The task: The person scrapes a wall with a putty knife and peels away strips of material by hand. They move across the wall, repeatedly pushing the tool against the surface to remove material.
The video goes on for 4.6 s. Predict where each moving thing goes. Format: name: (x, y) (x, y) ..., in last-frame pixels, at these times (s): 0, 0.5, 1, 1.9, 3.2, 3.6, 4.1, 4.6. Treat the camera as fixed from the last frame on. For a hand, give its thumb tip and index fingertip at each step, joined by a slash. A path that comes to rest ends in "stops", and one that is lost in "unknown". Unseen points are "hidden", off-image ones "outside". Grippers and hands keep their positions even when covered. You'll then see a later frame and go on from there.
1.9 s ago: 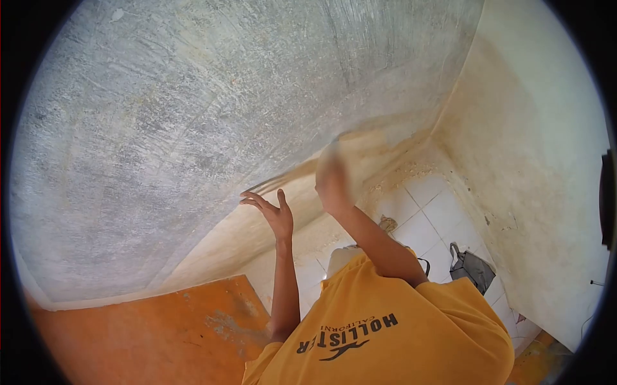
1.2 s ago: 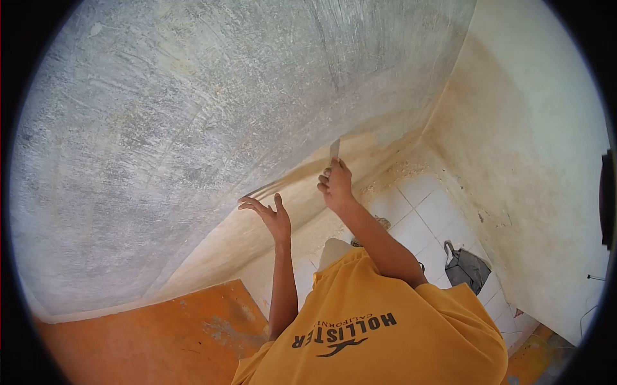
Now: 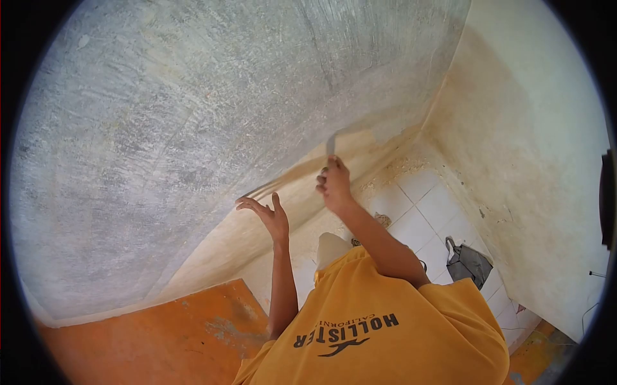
putty knife with green handle: (331, 154) (332, 155) (328, 155) (333, 154) (339, 152) (344, 150) stops
right hand: (327, 155)/(324, 161) (331, 156)/(326, 159) (325, 158)/(322, 165) (333, 156)/(327, 158) (337, 152)/(333, 159) (344, 150)/(340, 155) stops

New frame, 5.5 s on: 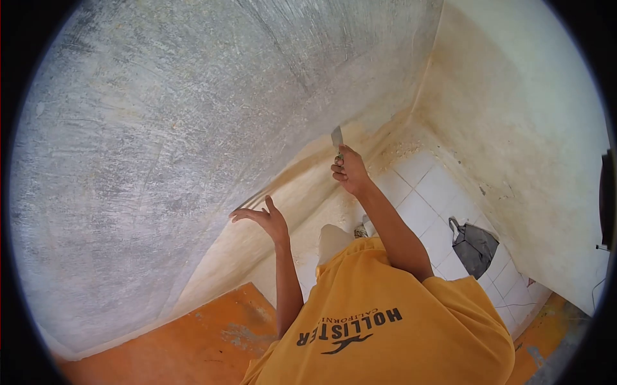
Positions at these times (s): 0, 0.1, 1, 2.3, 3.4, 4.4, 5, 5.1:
putty knife with green handle: (338, 145) (338, 147) (342, 146) (260, 211) (239, 232) (239, 236) (238, 234) (231, 240)
left hand: (266, 196)/(231, 213) (266, 194)/(231, 213) (269, 206)/(232, 213) (233, 248)/(202, 249) (234, 254)/(204, 249) unknown
right hand: (340, 145)/(337, 148) (340, 148)/(335, 151) (342, 149)/(341, 154) (262, 213)/(261, 216) (242, 232)/(242, 238) (242, 233)/(242, 240) (240, 232)/(239, 237) (234, 238)/(234, 245)

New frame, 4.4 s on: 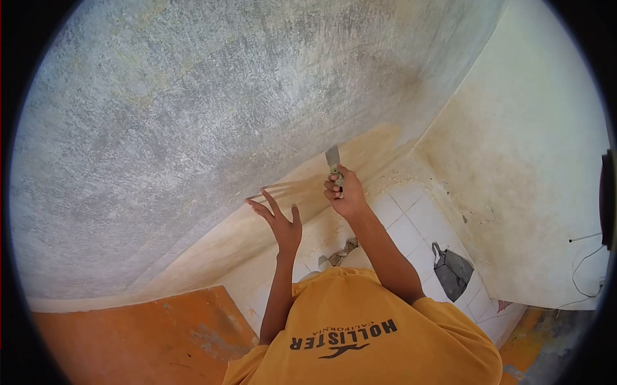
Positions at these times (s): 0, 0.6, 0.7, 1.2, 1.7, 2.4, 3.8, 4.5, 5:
putty knife with green handle: (335, 167) (333, 166) (330, 167) (340, 163) (339, 166) (373, 157) (350, 160) (351, 160) (354, 156)
right hand: (339, 165)/(337, 172) (336, 164)/(334, 169) (333, 166)/(332, 172) (343, 157)/(340, 165) (341, 161)/(339, 167) (369, 161)/(359, 151) (358, 168)/(350, 159) (357, 166)/(348, 157) (361, 162)/(354, 154)

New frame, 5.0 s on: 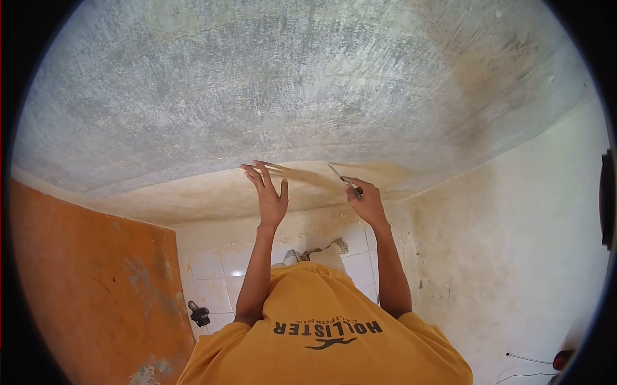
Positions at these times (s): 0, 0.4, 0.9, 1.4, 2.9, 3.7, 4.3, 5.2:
putty knife with green handle: (344, 180) (343, 179) (342, 174) (355, 171) (337, 176) (344, 174) stops
right hand: (347, 189)/(345, 178) (345, 184)/(342, 175) (348, 182)/(344, 170) (359, 179)/(357, 169) (342, 182)/(340, 174) (349, 179)/(348, 171) stops

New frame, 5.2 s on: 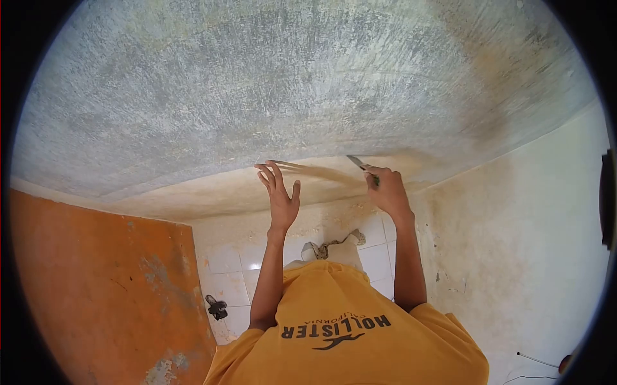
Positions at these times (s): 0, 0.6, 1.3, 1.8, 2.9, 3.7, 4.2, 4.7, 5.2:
putty knife with green handle: (363, 167) (364, 170) (360, 169) (359, 170) (361, 168) (363, 171) (360, 171) (362, 171) (385, 169)
right hand: (365, 177)/(362, 169) (367, 177)/(366, 169) (363, 178)/(359, 169) (361, 178)/(359, 171) (369, 176)/(364, 169) (367, 180)/(364, 173) (366, 179)/(362, 172) (366, 181)/(363, 172) (393, 181)/(386, 167)

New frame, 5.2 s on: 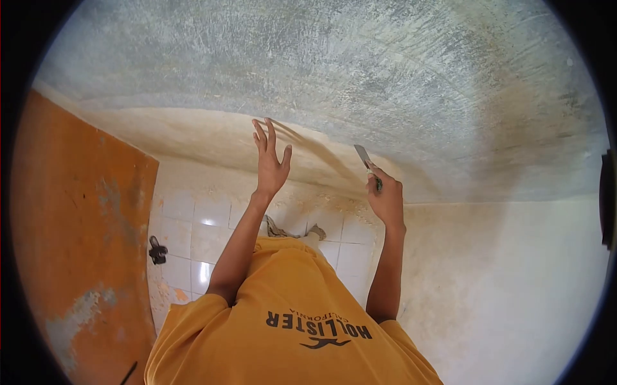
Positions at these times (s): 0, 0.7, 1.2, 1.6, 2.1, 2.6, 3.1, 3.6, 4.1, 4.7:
putty knife with green handle: (368, 164) (363, 159) (366, 159) (364, 162) (363, 162) (371, 164) (363, 163) (362, 160) (352, 172) (340, 160)
left hand: (289, 145)/(267, 118) (301, 150)/(284, 125) (296, 144)/(281, 120) (301, 146)/(282, 123) (300, 148)/(281, 124) (306, 150)/(287, 124) unknown
right hand: (372, 179)/(370, 163) (370, 171)/(364, 159) (372, 170)/(367, 157) (371, 174)/(366, 162) (370, 174)/(365, 162) (377, 176)/(372, 163) (370, 172)/(365, 163) (367, 172)/(364, 163) (352, 184)/(351, 174) (343, 163)/(336, 159)

